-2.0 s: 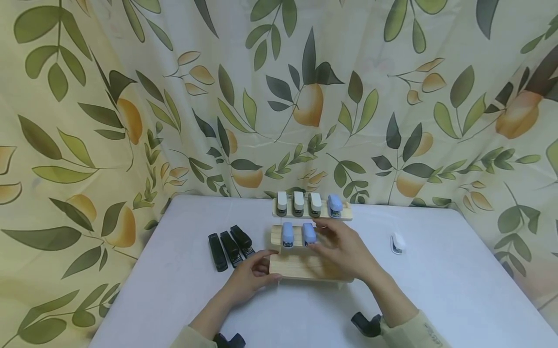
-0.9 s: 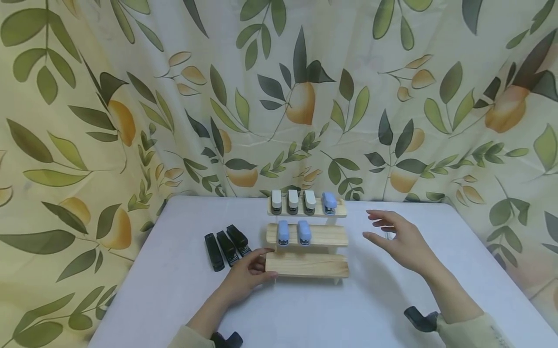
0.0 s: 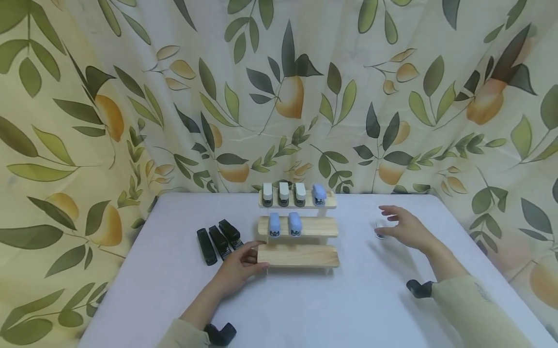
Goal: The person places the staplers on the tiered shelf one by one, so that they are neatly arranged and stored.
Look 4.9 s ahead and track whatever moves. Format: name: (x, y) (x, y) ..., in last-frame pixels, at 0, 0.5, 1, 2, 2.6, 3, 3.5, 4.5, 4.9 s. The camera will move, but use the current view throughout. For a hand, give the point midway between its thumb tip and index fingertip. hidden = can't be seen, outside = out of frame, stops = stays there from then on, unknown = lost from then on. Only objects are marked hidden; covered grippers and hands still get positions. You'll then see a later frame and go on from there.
small white stapler: (380, 229) (380, 229) (381, 228) (380, 227) (376, 226) (373, 224) (365, 220) (346, 220) (334, 222)
right hand: (386, 219) (389, 224) (387, 227) (386, 228) (381, 226) (374, 222) (367, 220) (349, 220) (338, 222)

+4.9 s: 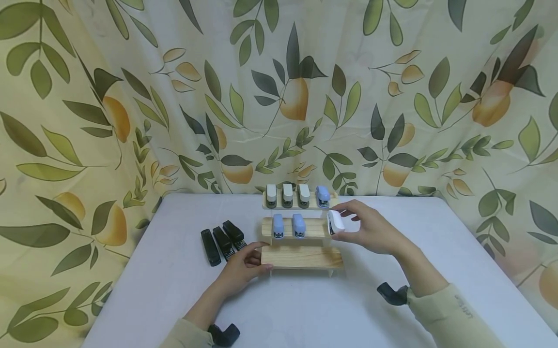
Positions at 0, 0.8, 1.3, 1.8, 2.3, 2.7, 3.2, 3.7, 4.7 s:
small white stapler: (338, 223) (323, 226) (321, 226) stops
right hand: (342, 223) (330, 227) (327, 227) (327, 224) (327, 222) unknown

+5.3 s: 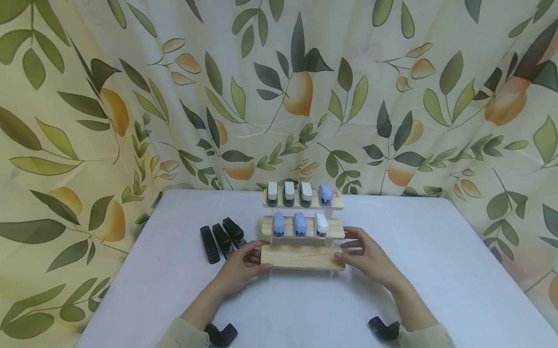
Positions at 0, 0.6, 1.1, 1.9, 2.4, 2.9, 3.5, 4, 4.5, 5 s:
left hand: (281, 254) (281, 254) (281, 254) (280, 254) (276, 248) (266, 240) (255, 232) (236, 221) (240, 224) (244, 226)
right hand: (347, 240) (341, 256) stops

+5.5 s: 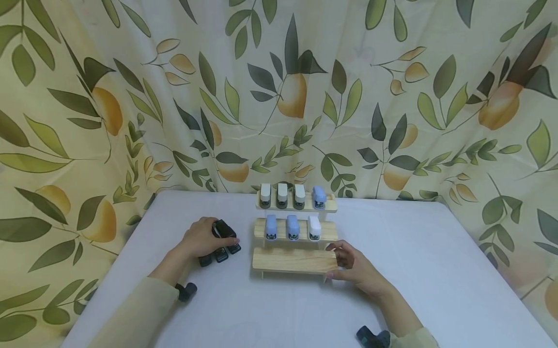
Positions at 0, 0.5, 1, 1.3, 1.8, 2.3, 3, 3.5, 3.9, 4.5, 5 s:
large black stapler: (228, 236) (227, 236) (225, 233) (225, 229) (225, 224) (226, 224) (233, 231) (240, 245) (247, 255) (256, 266) (265, 270)
left hand: (237, 229) (237, 229) (236, 224) (234, 220) (234, 215) (236, 215) (243, 222) (252, 238) (258, 248) (268, 258) (278, 263)

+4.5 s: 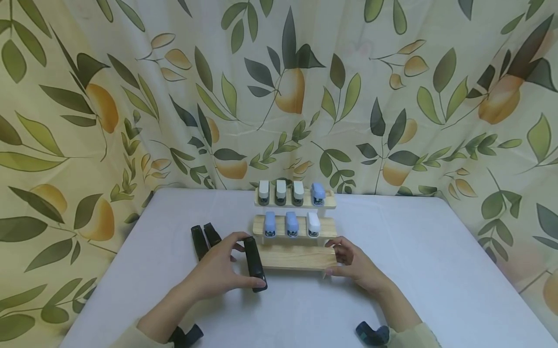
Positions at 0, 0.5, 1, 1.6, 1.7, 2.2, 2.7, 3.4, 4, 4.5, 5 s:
large black stapler: (255, 264) (263, 268) (274, 271) (290, 274) (292, 273) (303, 271) (308, 270) (312, 268) (313, 264) (315, 261) (317, 260)
left hand: (266, 256) (277, 260) (289, 264) (305, 266) (308, 266) (318, 264) (323, 262) (325, 255) (327, 250) stops

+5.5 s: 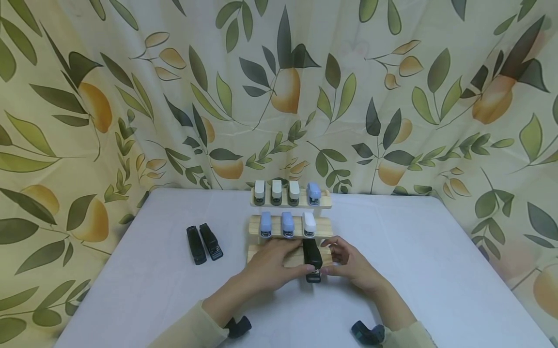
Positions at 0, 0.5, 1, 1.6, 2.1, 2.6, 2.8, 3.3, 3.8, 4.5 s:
left hand: (318, 250) (302, 257) (279, 260) (242, 243) (225, 234) (221, 233) stops

